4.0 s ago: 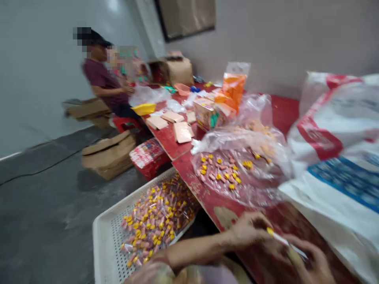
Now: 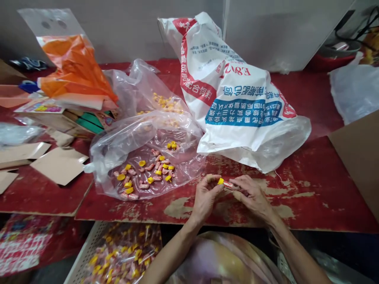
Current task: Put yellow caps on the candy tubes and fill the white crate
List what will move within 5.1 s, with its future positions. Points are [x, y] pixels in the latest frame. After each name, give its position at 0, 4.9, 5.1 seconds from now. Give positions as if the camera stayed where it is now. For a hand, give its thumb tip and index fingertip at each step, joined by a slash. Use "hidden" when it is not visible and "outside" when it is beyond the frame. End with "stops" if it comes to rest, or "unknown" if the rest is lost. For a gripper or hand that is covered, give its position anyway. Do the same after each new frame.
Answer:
yellow cap with pink candy: hidden [214, 195] [211, 187]
left hand: [224, 184]/[219, 177] [213, 191]/[212, 186] [213, 192]/[211, 187]

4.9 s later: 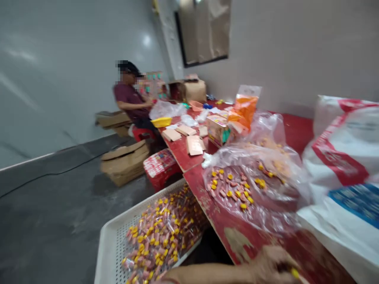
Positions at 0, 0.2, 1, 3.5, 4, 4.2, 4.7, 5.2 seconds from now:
yellow cap with pink candy: [297, 275] [300, 263] outside hidden hidden hidden hidden hidden
yellow cap with pink candy: hidden hidden hidden hidden [268, 166] [278, 194] [289, 234] [325, 281]
left hand: [302, 271]/[299, 263] [303, 272]/[299, 262] outside [267, 176]/[275, 177] [277, 177]/[275, 177] [281, 191]/[274, 192] [291, 235]/[282, 225] outside/[317, 269]

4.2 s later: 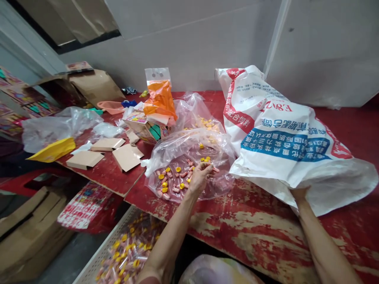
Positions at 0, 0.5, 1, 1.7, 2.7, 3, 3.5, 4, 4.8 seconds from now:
yellow cap with pink candy: [213, 168] [227, 196] [251, 211] [263, 222] [211, 215] hidden hidden hidden hidden
clear plastic tube: hidden hidden [272, 221] [270, 228] [219, 223] hidden hidden hidden hidden
left hand: [214, 165]/[211, 167] [227, 196]/[223, 191] [253, 215]/[248, 206] [251, 225]/[261, 223] [213, 216]/[212, 211] [155, 235]/[152, 234] [172, 191]/[174, 192] [202, 144]/[202, 147] [246, 210]/[245, 207]

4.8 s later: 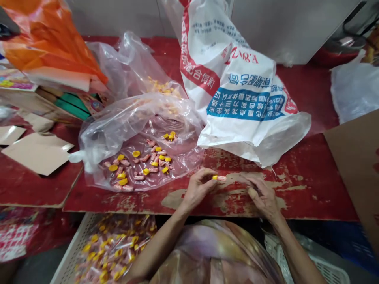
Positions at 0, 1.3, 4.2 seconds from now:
yellow cap with pink candy: [217, 178] [228, 183] hidden
clear plastic tube: [243, 180] [233, 186] hidden
left hand: [217, 180]/[216, 177] [213, 188]/[218, 174] [185, 154]/[182, 149]
right hand: [251, 189]/[247, 180] [229, 182]/[232, 185] [255, 149]/[256, 149]

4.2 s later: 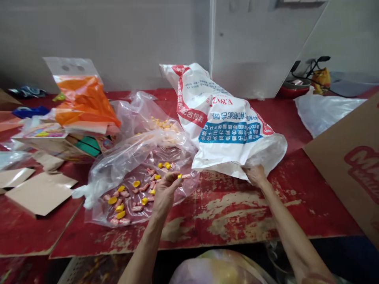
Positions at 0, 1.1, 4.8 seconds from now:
yellow cap with pink candy: [182, 177] [224, 205] hidden
left hand: [182, 177]/[180, 174] [222, 212]/[230, 207] [200, 203]/[200, 199]
right hand: [246, 167]/[247, 167] [227, 207]/[225, 209] [243, 165]/[243, 163]

